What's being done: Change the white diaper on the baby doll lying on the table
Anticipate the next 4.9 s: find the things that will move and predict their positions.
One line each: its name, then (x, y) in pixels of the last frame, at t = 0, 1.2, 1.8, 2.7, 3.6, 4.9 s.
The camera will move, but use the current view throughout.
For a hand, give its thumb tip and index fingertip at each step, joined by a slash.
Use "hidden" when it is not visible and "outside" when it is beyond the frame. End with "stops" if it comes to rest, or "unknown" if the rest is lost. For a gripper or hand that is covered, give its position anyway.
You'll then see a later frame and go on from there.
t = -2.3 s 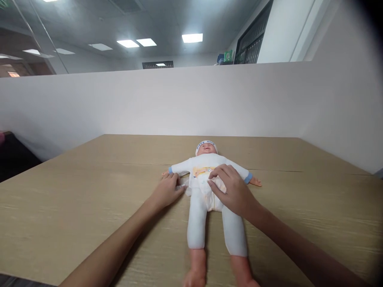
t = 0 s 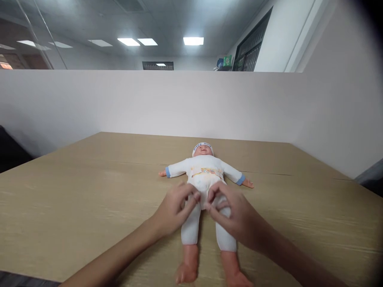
left hand: (198, 195)/(197, 202) (204, 205)/(196, 209) (203, 201)/(193, 192) (201, 193)/(200, 196) (200, 192)/(200, 195) (202, 194)/(198, 198)
right hand: (210, 204)/(211, 201) (215, 219)/(211, 207) (217, 202)/(224, 198) (218, 200)/(221, 203) stops

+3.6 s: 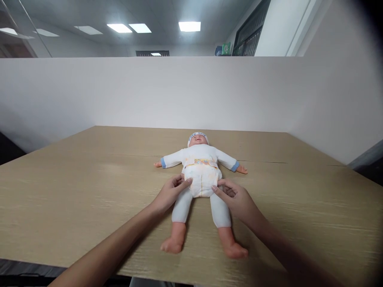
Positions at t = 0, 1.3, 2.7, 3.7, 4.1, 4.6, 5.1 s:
left hand: (194, 179)/(194, 183) (196, 180)/(193, 186) (180, 171)/(183, 175) (180, 161)/(175, 155) (180, 162)/(174, 156) stops
right hand: (213, 187)/(214, 188) (211, 186)/(213, 189) (222, 178)/(222, 177) (220, 162)/(221, 154) stops

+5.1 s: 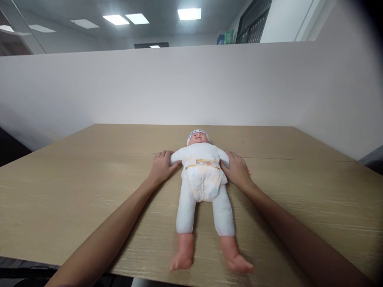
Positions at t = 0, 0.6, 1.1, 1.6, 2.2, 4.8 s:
baby doll in white outfit: (202, 168) (202, 168) (232, 221) outside outside outside
white diaper with orange print: (203, 180) (203, 180) (247, 240) outside outside outside
left hand: (180, 161)/(174, 155) (180, 162)/(174, 156) (179, 218)/(168, 218) outside outside outside
right hand: (221, 161)/(223, 154) (222, 161)/(223, 154) (235, 184)/(226, 172) outside outside outside

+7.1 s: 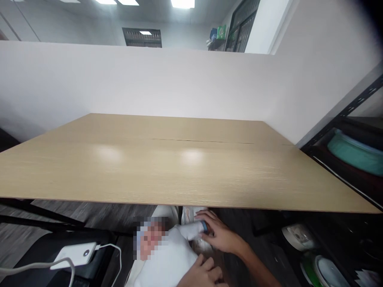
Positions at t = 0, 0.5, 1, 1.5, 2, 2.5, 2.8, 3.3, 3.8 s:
baby doll in white outfit: (178, 263) (169, 261) (177, 253) (192, 200) (193, 187) (191, 168) (187, 155) (184, 139) (184, 137)
left hand: outside/(225, 281) (190, 252)/(193, 241) unknown
right hand: (202, 235)/(195, 220) (179, 248)/(174, 234) (204, 229)/(197, 209) (218, 182)/(218, 176) (221, 177)/(221, 171) (215, 161)/(217, 159) (208, 150)/(209, 148) (203, 137)/(205, 134) (207, 139)/(208, 132)

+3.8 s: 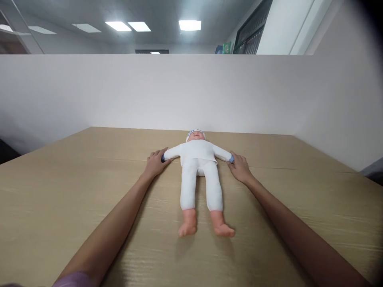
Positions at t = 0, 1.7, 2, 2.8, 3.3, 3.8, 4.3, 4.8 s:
baby doll in white outfit: (198, 159) (199, 163) (199, 163) (199, 163) (199, 163) (199, 162) (199, 153) (193, 147)
white diaper with orange print: hidden hidden outside outside outside outside (208, 247) (205, 228)

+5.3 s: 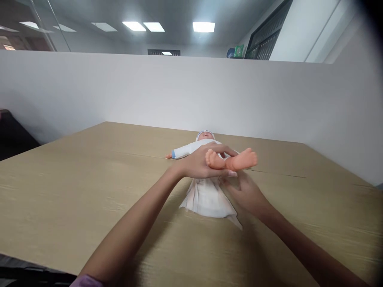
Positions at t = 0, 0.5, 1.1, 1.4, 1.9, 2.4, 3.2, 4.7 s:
baby doll in white outfit: (208, 150) (211, 161) stops
white diaper with orange print: (211, 208) (209, 192) (209, 192) (209, 192) (208, 193) (212, 170) (210, 179) (210, 185)
left hand: (237, 177)/(243, 162) (198, 202)/(204, 189) (182, 208)/(197, 195) (181, 199)/(197, 196) (200, 211)/(202, 197) (203, 159)/(203, 162) (205, 157)/(201, 162) (232, 180)/(229, 162)

